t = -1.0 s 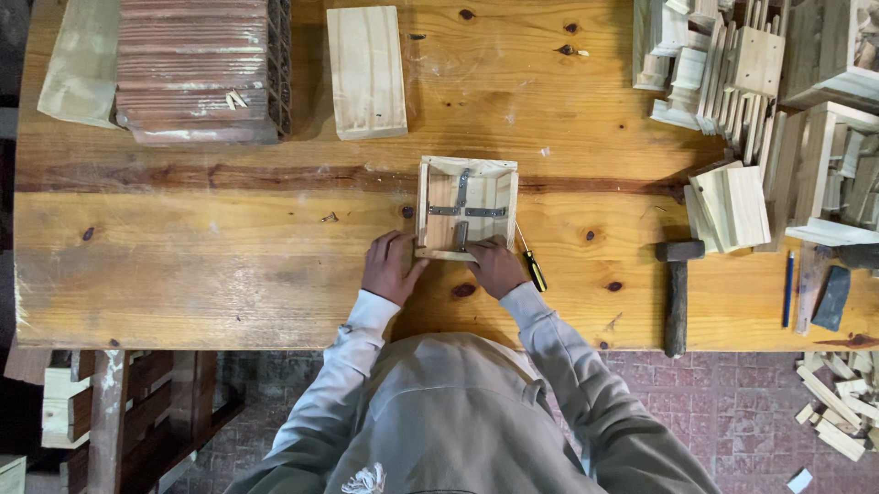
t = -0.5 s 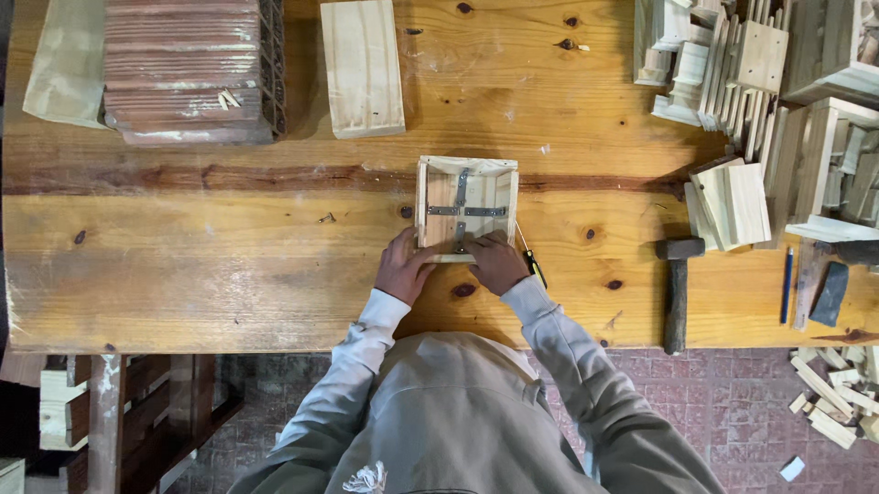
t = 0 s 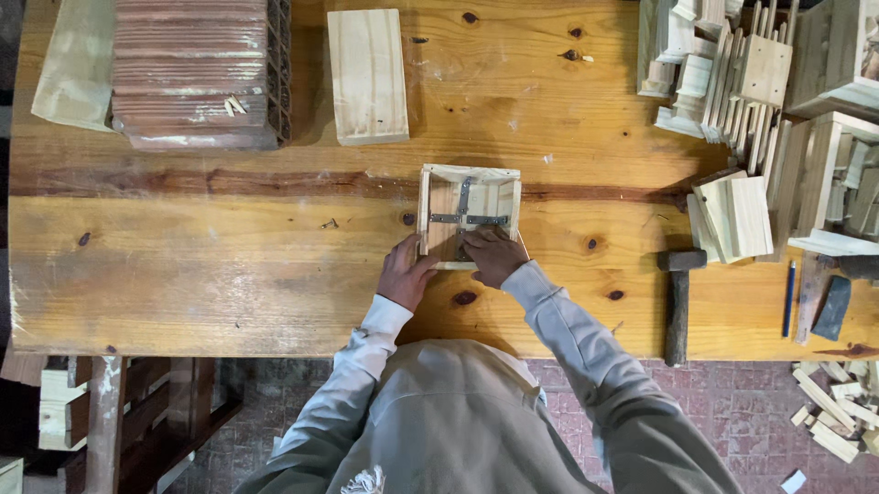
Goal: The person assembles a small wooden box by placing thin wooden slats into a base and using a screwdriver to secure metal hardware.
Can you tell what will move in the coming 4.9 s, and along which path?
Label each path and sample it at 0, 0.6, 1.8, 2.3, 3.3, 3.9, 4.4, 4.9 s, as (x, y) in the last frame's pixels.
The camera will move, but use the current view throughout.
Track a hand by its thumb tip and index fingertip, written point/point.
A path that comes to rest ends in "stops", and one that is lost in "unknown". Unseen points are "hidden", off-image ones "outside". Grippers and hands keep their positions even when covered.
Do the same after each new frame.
left hand: (436, 269)/(436, 260) (436, 271)/(436, 261) (434, 268)/(436, 262) (435, 269)/(437, 262) (434, 267)/(437, 259) (436, 267)/(439, 258) (438, 266)/(441, 258) (426, 260)/(422, 246)

